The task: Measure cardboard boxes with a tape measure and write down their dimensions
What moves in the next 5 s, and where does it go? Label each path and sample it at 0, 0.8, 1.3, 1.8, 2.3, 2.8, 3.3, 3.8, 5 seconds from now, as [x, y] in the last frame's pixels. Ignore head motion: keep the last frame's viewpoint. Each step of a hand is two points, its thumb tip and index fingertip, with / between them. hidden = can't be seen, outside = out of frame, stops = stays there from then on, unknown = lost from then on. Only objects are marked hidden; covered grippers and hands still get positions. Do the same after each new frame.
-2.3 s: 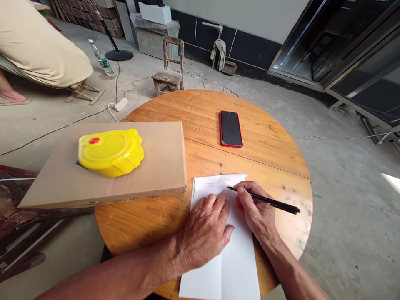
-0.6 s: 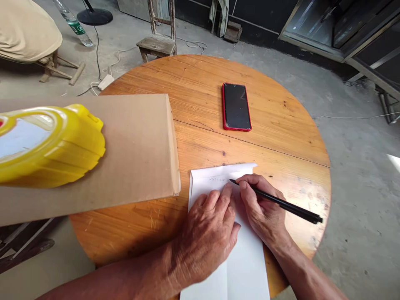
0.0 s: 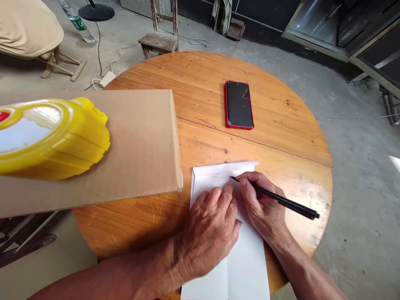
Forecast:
left hand: [238, 220]/[236, 206] [238, 218]/[236, 204] [238, 219]/[235, 207] [238, 219]/[237, 202] [238, 218]/[239, 198] [238, 219]/[238, 198] [238, 218]/[239, 195] [237, 218]/[239, 198] [238, 217]/[239, 199]

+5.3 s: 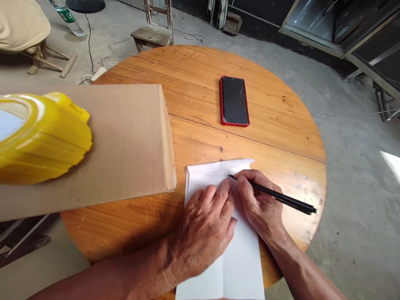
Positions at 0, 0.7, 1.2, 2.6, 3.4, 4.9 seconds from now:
black pen: [273, 193] [281, 195] [277, 194] [283, 194] [279, 194] [285, 191]
right hand: [241, 177]/[235, 182] [245, 178]/[240, 182] [243, 178]/[238, 183] [247, 177]/[243, 182] [246, 177]/[241, 180] [253, 172]/[246, 173]

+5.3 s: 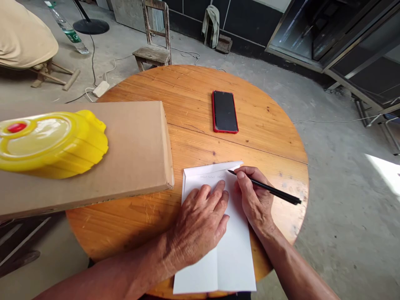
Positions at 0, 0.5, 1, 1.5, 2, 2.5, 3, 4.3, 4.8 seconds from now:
black pen: [266, 187] [283, 195] [258, 198] stops
yellow tape measure: [51, 145] [51, 145] [51, 145] [51, 145] [51, 145] [51, 145] [14, 131] [265, 183] hidden
brown cardboard box: [81, 158] [81, 158] [81, 158] [81, 158] [81, 158] [81, 158] [92, 164] outside outside
left hand: [226, 214]/[229, 194] [225, 215]/[228, 195] [226, 215]/[229, 200] [215, 284]/[227, 259] outside/[219, 299] unknown
right hand: [241, 173]/[235, 174] [255, 173]/[247, 168] [266, 189]/[253, 174] [281, 188]/[269, 177] unknown

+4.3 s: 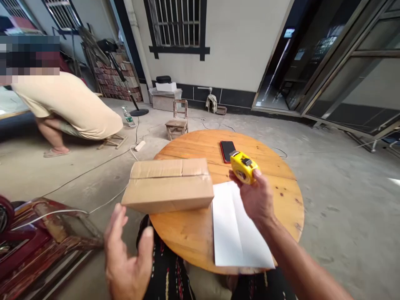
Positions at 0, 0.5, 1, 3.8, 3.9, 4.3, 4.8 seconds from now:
yellow tape measure: [244, 167] [264, 172] [275, 174] hidden [233, 183] [212, 170] [230, 166]
left hand: [155, 226]/[125, 209] outside outside/[243, 269] [123, 208]/[113, 193] [134, 202]/[120, 185] [136, 200]/[132, 181] [135, 196]/[136, 182]
right hand: [254, 168]/[243, 163] [261, 184]/[271, 165] [291, 173]/[274, 167] unknown

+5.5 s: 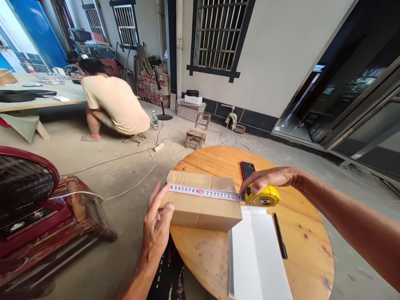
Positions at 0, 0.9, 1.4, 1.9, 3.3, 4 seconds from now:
yellow tape measure: [262, 195] [261, 194] [275, 213] [265, 223] [247, 267] [269, 238]
left hand: [169, 201]/[170, 186] [169, 201]/[167, 185] [167, 206]/[160, 189] [173, 212]/[168, 204] [178, 208]/[178, 195] [178, 215]/[162, 195]
right hand: [253, 193]/[241, 198] [253, 193]/[240, 196] [272, 205]/[250, 202] [264, 208]/[246, 206] [241, 246]/[231, 254] [268, 217]/[252, 214]

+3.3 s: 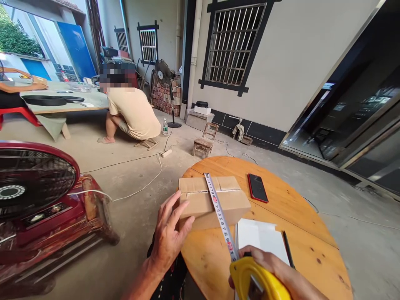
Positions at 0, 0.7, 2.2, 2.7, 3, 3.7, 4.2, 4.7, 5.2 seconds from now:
black pen: [288, 250] [288, 250] [288, 250] [288, 250] [288, 250] [288, 250] [288, 250] [288, 250] [313, 271]
yellow tape measure: [258, 282] [279, 253] hidden [253, 298] [239, 259] [220, 203] [212, 181] stops
left hand: [189, 214]/[190, 201] [187, 221]/[174, 199] [187, 213]/[184, 196] [178, 203]/[173, 188] [171, 200]/[172, 190] [187, 212]/[188, 197] [193, 207]/[192, 193] [244, 244]/[254, 228] [279, 291]/[278, 266]
right hand: [252, 258]/[241, 266] [279, 230]/[262, 227] unknown

